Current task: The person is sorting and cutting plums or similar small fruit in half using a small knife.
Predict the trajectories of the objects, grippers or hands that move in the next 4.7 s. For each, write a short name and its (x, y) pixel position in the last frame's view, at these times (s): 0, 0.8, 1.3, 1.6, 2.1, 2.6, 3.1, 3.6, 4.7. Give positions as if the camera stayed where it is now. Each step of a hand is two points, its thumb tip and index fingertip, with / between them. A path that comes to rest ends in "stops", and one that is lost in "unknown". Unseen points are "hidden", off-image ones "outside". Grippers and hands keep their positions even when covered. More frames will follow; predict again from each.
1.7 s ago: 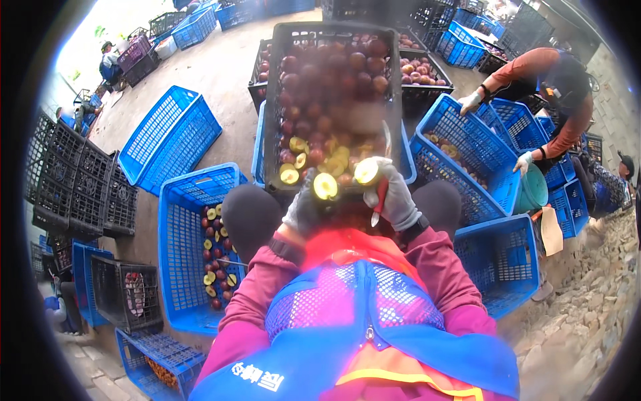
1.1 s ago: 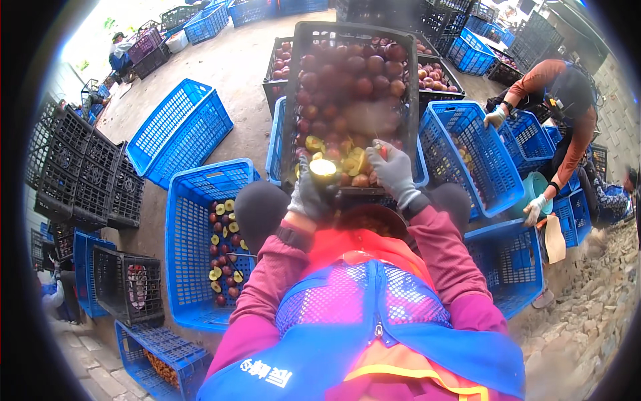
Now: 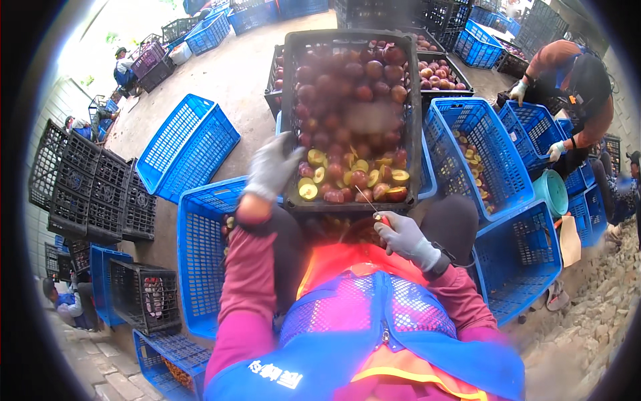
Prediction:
small red-handled knife: (377, 214) (419, 173) (371, 167) (372, 177) (382, 183) (374, 197) (365, 208) (363, 212) (383, 219)
red plum: hidden (361, 140) (352, 179) (355, 187) (371, 193) (347, 180) (353, 184) (350, 191) (374, 225)
left hand: (299, 156)/(287, 141) (354, 130)/(363, 130) (343, 176)/(354, 172) (354, 184)/(365, 184) (377, 201)/(368, 180) (345, 184)/(347, 166) (349, 183)/(353, 174) (350, 192)/(352, 198) (375, 237)/(379, 222)
right hand: (376, 229)/(375, 223) (422, 160)/(406, 158) (373, 180)/(364, 168) (372, 187)/(371, 172) (385, 194)/(387, 179) (376, 210)/(373, 194) (363, 215)/(370, 204) (364, 219)/(370, 203) (368, 225)/(383, 224)

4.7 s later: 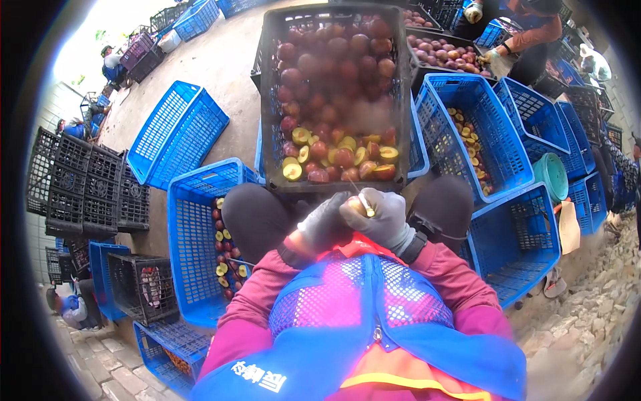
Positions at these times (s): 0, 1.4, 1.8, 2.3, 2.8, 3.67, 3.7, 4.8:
small red-handled knife: (363, 200) (382, 181) (388, 182) (409, 173) (409, 187) hidden hidden (381, 141)
red plum: (354, 207) (369, 168) hidden hidden hidden hidden hidden hidden
left hand: (355, 220)/(360, 204) (317, 154)/(309, 142) (265, 199)/(257, 185) (156, 64)/(165, 12) unknown
right hand: (346, 207)/(363, 206) (381, 151)/(365, 165) (379, 163)/(369, 173) (408, 153)/(395, 156) (403, 166)/(388, 174) (379, 179)/(372, 185) (379, 180)/(371, 185) (378, 163)/(364, 152)

